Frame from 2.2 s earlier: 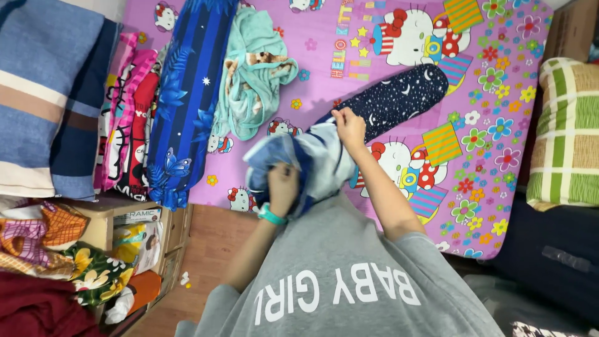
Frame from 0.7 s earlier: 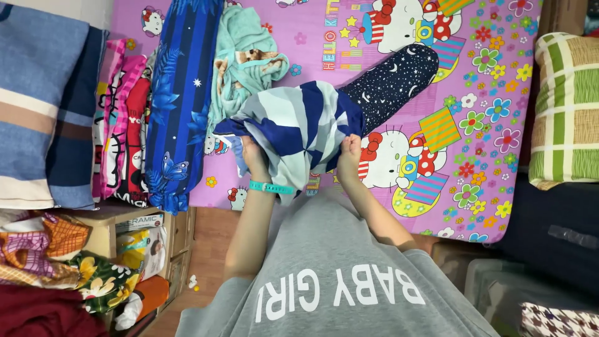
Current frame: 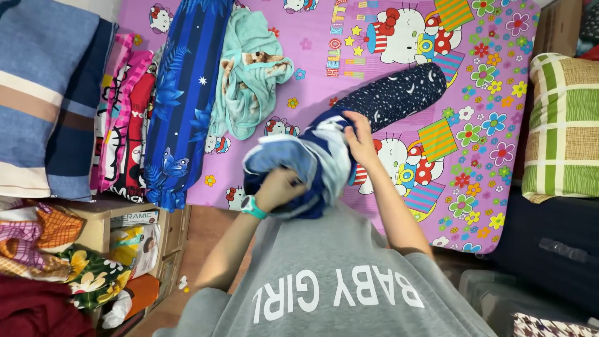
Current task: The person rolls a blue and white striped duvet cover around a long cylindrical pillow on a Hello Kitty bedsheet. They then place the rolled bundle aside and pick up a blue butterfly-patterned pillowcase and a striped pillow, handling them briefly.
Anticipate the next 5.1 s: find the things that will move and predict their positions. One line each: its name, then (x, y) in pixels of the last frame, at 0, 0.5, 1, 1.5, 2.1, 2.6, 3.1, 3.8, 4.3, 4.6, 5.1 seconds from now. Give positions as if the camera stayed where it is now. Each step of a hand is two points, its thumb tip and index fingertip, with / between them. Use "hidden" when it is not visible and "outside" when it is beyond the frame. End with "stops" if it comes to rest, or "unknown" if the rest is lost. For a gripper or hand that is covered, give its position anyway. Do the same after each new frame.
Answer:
blue and white patterned bolster cover: (309, 161) (316, 160) (336, 169) (336, 170) (309, 159) (298, 129) (293, 143) (285, 156) (288, 148) (282, 149) (292, 155)
left hand: (302, 186)/(304, 179) (329, 208)/(327, 195) (340, 216)/(344, 210) (346, 217)/(349, 209) (299, 154)/(295, 159) (238, 135)/(253, 126) (235, 156)/(251, 144) (223, 167)/(240, 157) (215, 163)/(233, 152) (233, 159)/(252, 149) (255, 168)/(273, 160)
right hand: (344, 131)/(346, 118) (344, 121)/(345, 120) (323, 163)/(315, 153) (334, 115)/(337, 115) (335, 132)/(336, 135) (353, 135)/(363, 128) (361, 138)/(359, 140) (349, 138)/(345, 135) (359, 127)/(369, 122) (321, 148)/(327, 146) (347, 131)/(349, 135)

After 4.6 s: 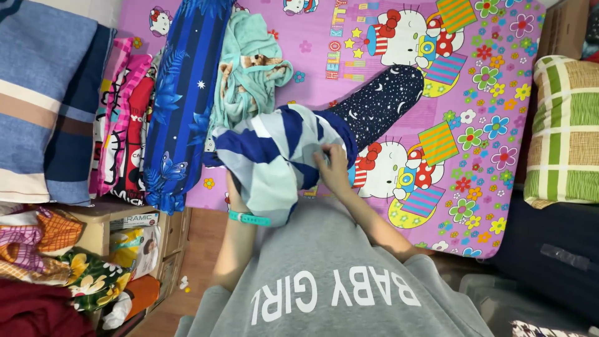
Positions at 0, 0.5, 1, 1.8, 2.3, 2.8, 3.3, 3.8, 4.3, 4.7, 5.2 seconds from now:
navy star-and-moon bolster pillow: (365, 112) (372, 110) (374, 112) (360, 114) (358, 116) (366, 110) (371, 104) (360, 114) (380, 111) (370, 113) (363, 108)
blue and white patterned bolster cover: (281, 152) (291, 158) (303, 162) (323, 162) (324, 164) (321, 164) (308, 154) (290, 139) (321, 150) (311, 161) (327, 161)
left hand: (232, 162)/(251, 152) (253, 171)/(272, 163) (269, 172)/(278, 162) (334, 191)/(319, 190) (338, 197)/(334, 192) (335, 192)/(321, 188) (278, 146)/(285, 148) (236, 147)/(252, 133) (288, 157)/(306, 151) (293, 168)/(290, 171) (334, 222)/(324, 218)
right hand: (320, 151)/(326, 149) (347, 134)/(350, 138) (351, 129)/(349, 126) (350, 133)/(355, 133) (339, 151)/(341, 152) (344, 125)/(347, 130) (342, 114)/(347, 115) (324, 158)/(328, 157) (371, 146)/(374, 149) (361, 146)/(364, 146) (359, 138)/(358, 143)

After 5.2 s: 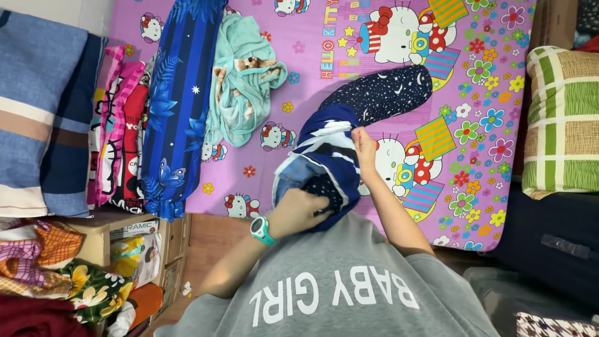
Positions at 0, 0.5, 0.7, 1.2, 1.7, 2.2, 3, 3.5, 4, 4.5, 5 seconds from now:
navy star-and-moon bolster pillow: (358, 100) (360, 101) (360, 108) (362, 103) (356, 133) (359, 131) (393, 137) (390, 139) (383, 144) (374, 137) (388, 128)
blue and white patterned bolster cover: (323, 154) (320, 153) (328, 151) (314, 138) (309, 163) (305, 134) (320, 153) (328, 165) (342, 164) (320, 166) (313, 153)
left hand: (330, 214)/(320, 210) (326, 213)/(320, 209) (321, 204)/(301, 198) (254, 153)/(236, 166) (247, 164)/(236, 166) (253, 149)/(253, 142) (325, 216)/(301, 219) (331, 231)/(321, 226) (315, 180)/(302, 191) (258, 159)/(261, 167) (203, 135)/(218, 126)
right hand: (354, 131)/(353, 136) (343, 139)/(335, 136) (332, 153)/(325, 150) (328, 148)/(324, 148) (285, 192)/(298, 188) (289, 205)/(287, 196) (359, 118)/(364, 118) (324, 159)/(322, 154) (332, 117)/(335, 117) (349, 158)/(350, 158) (394, 126)/(392, 135)

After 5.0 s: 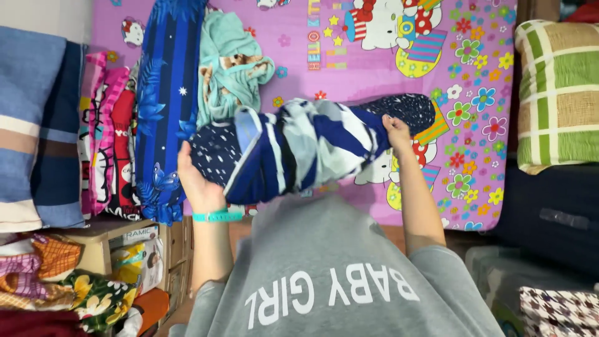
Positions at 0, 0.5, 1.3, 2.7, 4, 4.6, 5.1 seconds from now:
navy star-and-moon bolster pillow: (374, 114) (367, 119) (370, 126) (396, 139) (400, 136) (406, 134) (401, 159)
blue and white patterned bolster cover: (304, 148) (293, 158) (304, 159) (323, 164) (309, 149) (316, 154) (315, 175)
left hand: (187, 141)/(201, 131) (181, 152)/(196, 144) (229, 204)/(219, 199) (279, 166)/(270, 170) (249, 139)/(246, 130) (273, 167)/(272, 157) (281, 219)/(265, 213)
right hand: (382, 112)/(380, 121) (367, 144)/(372, 150) (346, 120)/(344, 122) (393, 150)/(403, 152) (350, 141)/(354, 142) (381, 133)/(385, 134) (338, 139)/(342, 138)

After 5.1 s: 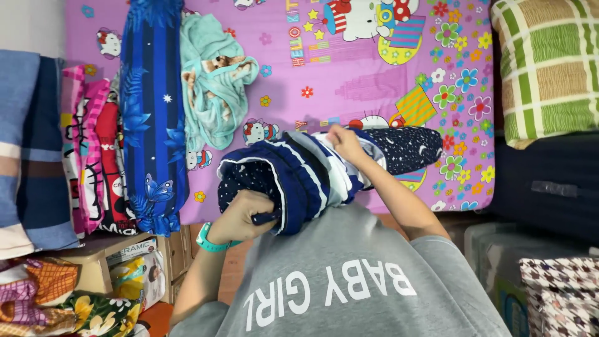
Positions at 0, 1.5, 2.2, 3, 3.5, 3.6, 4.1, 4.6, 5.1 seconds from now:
navy star-and-moon bolster pillow: (391, 150) (393, 162) (383, 156) (370, 147) (372, 160) (374, 160) (330, 154) (317, 135) (319, 136)
blue and white patterned bolster cover: (307, 173) (300, 160) (269, 164) (260, 99) (262, 100) (263, 98) (244, 94) (267, 36) (282, 64)
left hand: (274, 221)/(257, 217) (238, 138)/(231, 139) (192, 176)/(188, 169) (263, 132)/(261, 122) (316, 149)/(313, 140) (313, 143)/(313, 136) (300, 109)/(303, 93) (297, 94)/(292, 76) (275, 116)/(271, 111)
right hand: (329, 135)/(332, 134) (328, 186)/(332, 186) (354, 131)/(360, 133) (348, 124)/(337, 121) (330, 123)/(327, 123) (326, 121)/(326, 120) (362, 173)/(373, 145) (353, 147)/(354, 132) (355, 134)/(353, 129)

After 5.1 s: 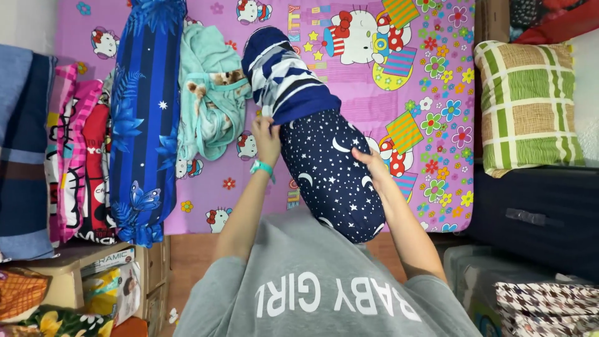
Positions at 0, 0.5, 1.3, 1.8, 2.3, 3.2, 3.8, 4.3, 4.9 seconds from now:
navy star-and-moon bolster pillow: (316, 150) (301, 158) (288, 156) (290, 169) (303, 165) (293, 175) (317, 157) (298, 156) (307, 167)
blue and white patterned bolster cover: (285, 80) (274, 86) (271, 80) (261, 89) (260, 93) (251, 98) (256, 86) (251, 78) (257, 101)
left hand: (275, 128)/(271, 122) (264, 131)/(259, 121) (265, 119)/(257, 106) (280, 123)/(277, 116) (256, 153)/(254, 145) (273, 143)/(267, 142) (285, 138)/(276, 138) (279, 117)/(282, 100) (263, 181)/(258, 174)
right hand: (352, 150)/(349, 145) (339, 155)/(330, 162) (302, 156)/(307, 145) (313, 139)/(304, 140) (334, 149)/(323, 145) (346, 185)/(341, 170) (375, 200)/(387, 173) (342, 206)/(343, 181) (369, 196)/(381, 184)

